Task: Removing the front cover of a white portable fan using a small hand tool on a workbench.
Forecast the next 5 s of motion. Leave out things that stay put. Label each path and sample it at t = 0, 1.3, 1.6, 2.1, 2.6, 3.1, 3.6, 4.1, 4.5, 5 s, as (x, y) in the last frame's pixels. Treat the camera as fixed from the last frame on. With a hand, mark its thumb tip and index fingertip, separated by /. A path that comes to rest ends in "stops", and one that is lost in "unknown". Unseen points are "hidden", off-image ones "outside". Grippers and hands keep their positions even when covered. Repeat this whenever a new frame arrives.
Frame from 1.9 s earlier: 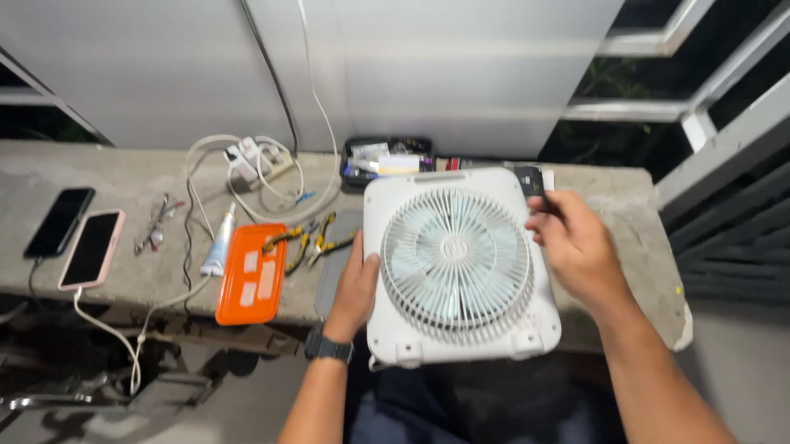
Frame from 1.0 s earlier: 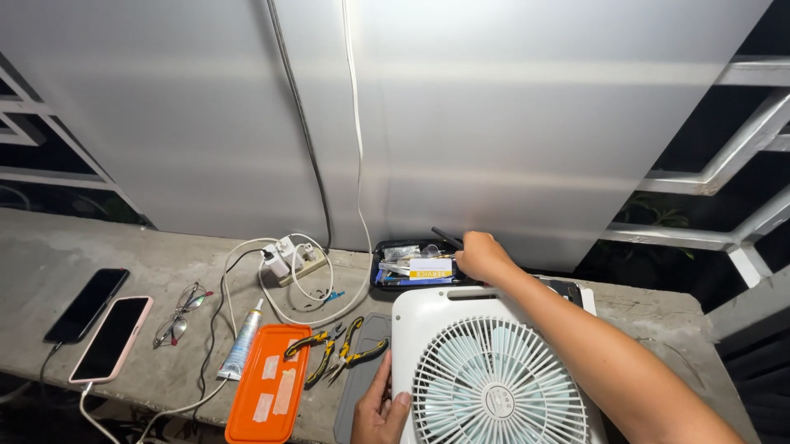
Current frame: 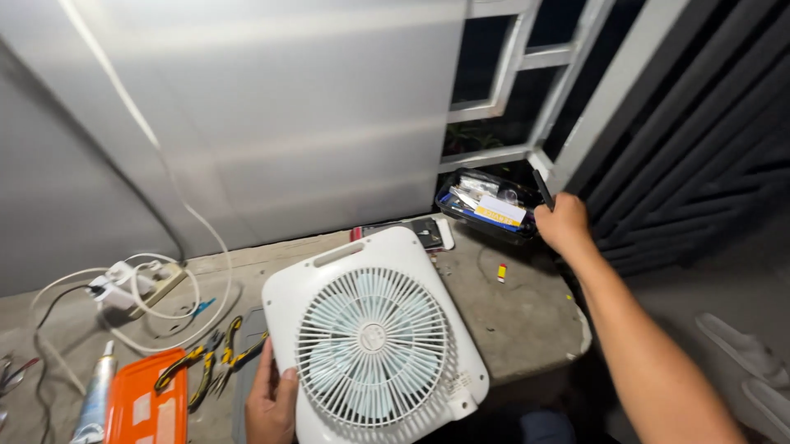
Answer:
white portable fan: (373, 339) (370, 346) (370, 346) (365, 340) (366, 335) (377, 332) (357, 331) (367, 325) (360, 333) (318, 336)
small black screwdriver: (544, 191) (461, 242) (412, 228) (436, 222) (442, 231) (455, 286) (436, 299) (441, 293) (440, 291) (399, 293)
black tray of tools: (489, 206) (524, 232) stops
flat red and black box: (413, 233) (413, 233) (386, 231) (422, 229) (438, 224) (444, 226) stops
yellow-black long-nose pliers: (235, 356) (235, 356) (235, 356) (235, 356) (235, 356) (235, 356) (190, 355) (206, 333) (183, 363) (183, 363)
yellow-black cutting pliers: (191, 369) (191, 369) (191, 369) (191, 369) (191, 369) (191, 369) (191, 369) (150, 395) (155, 384) (155, 384)
left hand: (291, 370)/(265, 342) (288, 367)/(263, 339) (286, 370)/(261, 341) (286, 370)/(264, 346) (285, 366)/(263, 342) (288, 345)/(267, 322) (244, 336)/(246, 311) (215, 338)/(206, 339) (266, 342)/(258, 315) (239, 357)/(233, 324)
right hand: (544, 209)/(548, 215) (461, 249)/(458, 233) (409, 241)/(401, 220) (443, 245)/(426, 216) (436, 241)/(433, 224) (442, 282)/(445, 276) (423, 299)/(429, 287) (434, 298)/(434, 287) (434, 299)/(435, 290) (390, 300)/(392, 289)

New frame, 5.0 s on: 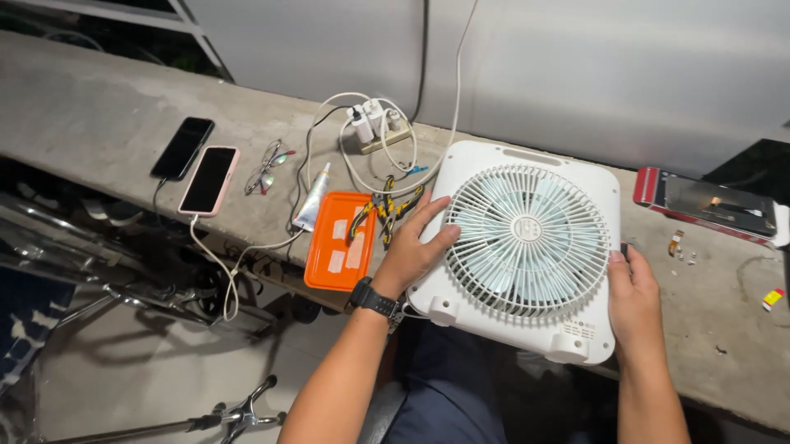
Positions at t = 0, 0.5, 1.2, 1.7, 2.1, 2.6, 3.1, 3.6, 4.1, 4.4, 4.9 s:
white portable fan: (521, 249) (555, 242) (529, 228) (541, 236) (531, 240) (531, 242) (553, 238) (545, 237) stops
small black screwdriver: (625, 252) (654, 260) (659, 257) (663, 265) (647, 264) (643, 263) (690, 296) (687, 340) (630, 332) (627, 334) (635, 336)
left hand: (456, 230)/(451, 199) (484, 262)/(472, 208) (456, 241)/(453, 197) (488, 241)/(468, 199) (485, 226)/(467, 195) (481, 224)/(467, 196) (588, 310)/(590, 252) (577, 336)/(597, 275) (577, 337)/(599, 276) stops
right hand: (616, 254)/(612, 244) (640, 266)/(641, 247) (631, 250)/(652, 228) (645, 262)/(661, 241) (628, 257)/(642, 237) (628, 254)/(642, 240) (683, 299)/(690, 278) (681, 344)/(735, 318) (618, 336)/(628, 318) (626, 341)/(625, 321) (620, 338)/(631, 320)

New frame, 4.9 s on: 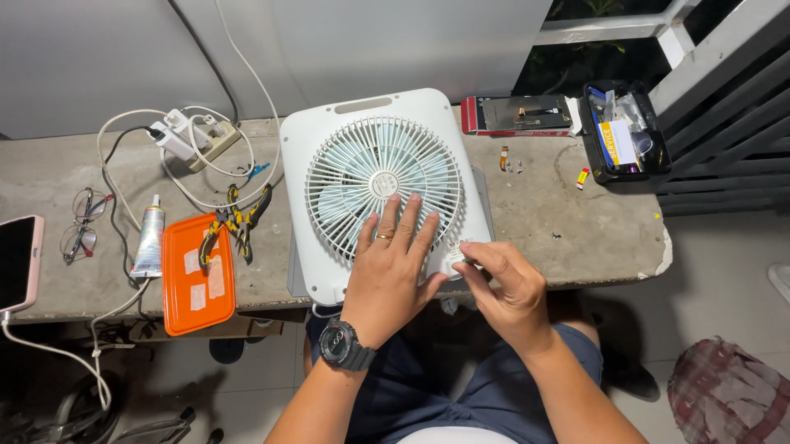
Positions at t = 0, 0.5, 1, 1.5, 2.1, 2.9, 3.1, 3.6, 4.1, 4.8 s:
left hand: (440, 275)/(435, 215) (441, 274)/(433, 214) (441, 275)/(434, 214) (471, 273)/(475, 256) (475, 264)/(475, 263) (472, 258)/(464, 275) (471, 277)/(480, 259) (469, 272)/(460, 266) (463, 271)/(468, 266) (466, 270)/(462, 252)
right hand: (462, 264)/(461, 245) (466, 264)/(453, 249) (467, 262)/(456, 244) (468, 257)/(464, 239) (471, 260)/(471, 243) (469, 272)/(470, 249) (479, 262)/(471, 245) (479, 269)/(467, 249) (469, 271)/(469, 252) (480, 268)/(465, 246)

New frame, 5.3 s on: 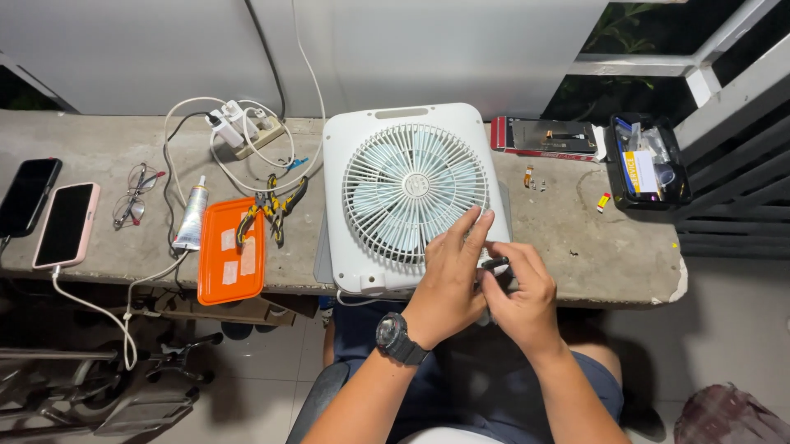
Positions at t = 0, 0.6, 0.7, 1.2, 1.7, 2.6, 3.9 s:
left hand: (481, 275)/(491, 209) (481, 288)/(496, 209) stops

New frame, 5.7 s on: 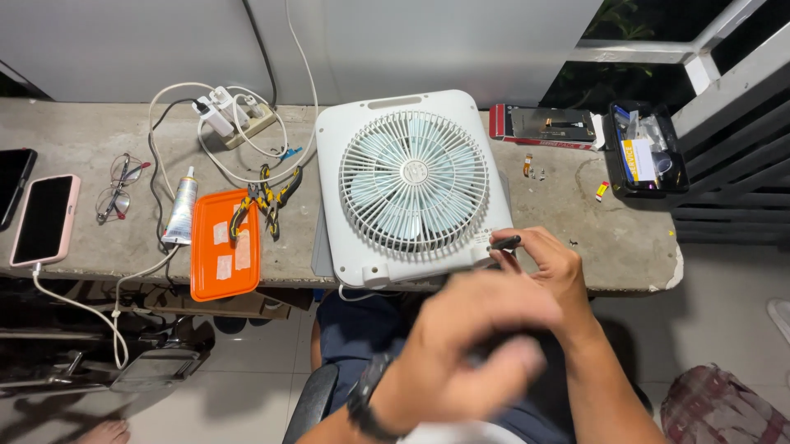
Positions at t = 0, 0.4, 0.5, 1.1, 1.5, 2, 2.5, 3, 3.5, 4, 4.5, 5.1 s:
small black screwdriver: (504, 244) (501, 228) (501, 229) (538, 205) (521, 212) (498, 230) (501, 232) (502, 226) (541, 208) (611, 154) (623, 144) (620, 193)
left hand: (530, 356)/(553, 324) outside outside (455, 237)/(457, 227) (455, 235)/(457, 224) (451, 235)/(454, 225) (449, 233)/(452, 223) (449, 232)/(451, 222) (460, 233)/(466, 225) (555, 205)/(553, 172) (553, 174)/(550, 172) (538, 177)/(533, 174)
right hand: (497, 251)/(497, 243) (491, 237)/(491, 225) (487, 234)/(491, 223) (518, 217)/(531, 197) (503, 227)/(512, 209) (494, 238)/(485, 231) (492, 241)/(485, 233) (496, 233)/(489, 223) (529, 209)/(530, 192) (605, 153)/(613, 136) (617, 145)/(627, 131) (610, 197)/(620, 184)

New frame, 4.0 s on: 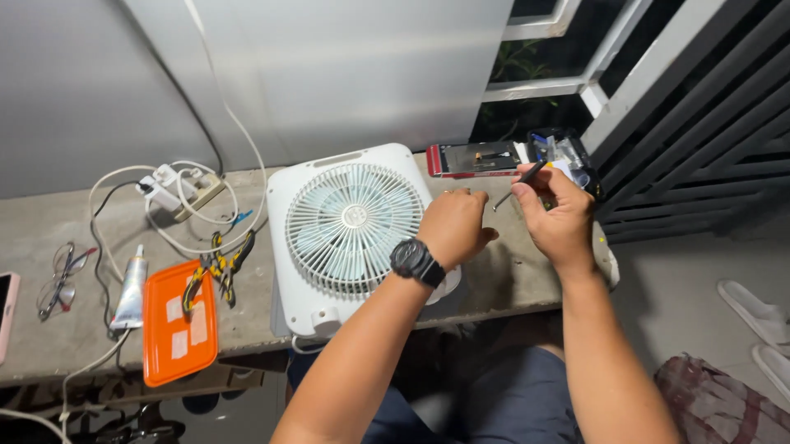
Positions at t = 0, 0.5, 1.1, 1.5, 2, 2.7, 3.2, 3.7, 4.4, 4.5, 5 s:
small black screwdriver: (521, 184) (533, 172) (545, 214) (534, 221) (484, 268) (461, 294) (452, 303) (452, 301) (453, 301) (453, 304) (459, 293)
left hand: (490, 233)/(482, 203) (487, 204)/(484, 202) (478, 206)/(474, 204) (474, 226)/(479, 214) (434, 315)/(436, 296) (432, 318)/(435, 299) (447, 306)/(462, 291) (452, 307)/(453, 299) (450, 311)/(460, 292) (452, 308)/(458, 300) (450, 298)/(454, 292)
right hand: (516, 183)/(519, 169) (528, 174)/(533, 161) (537, 218)/(543, 206) (526, 225)/(529, 215) (481, 277)/(494, 239) (459, 299)/(459, 280) (452, 299)/(451, 288) (458, 303)/(453, 287) (460, 304)/(449, 287) (458, 302)/(448, 288) (462, 295)/(457, 279)

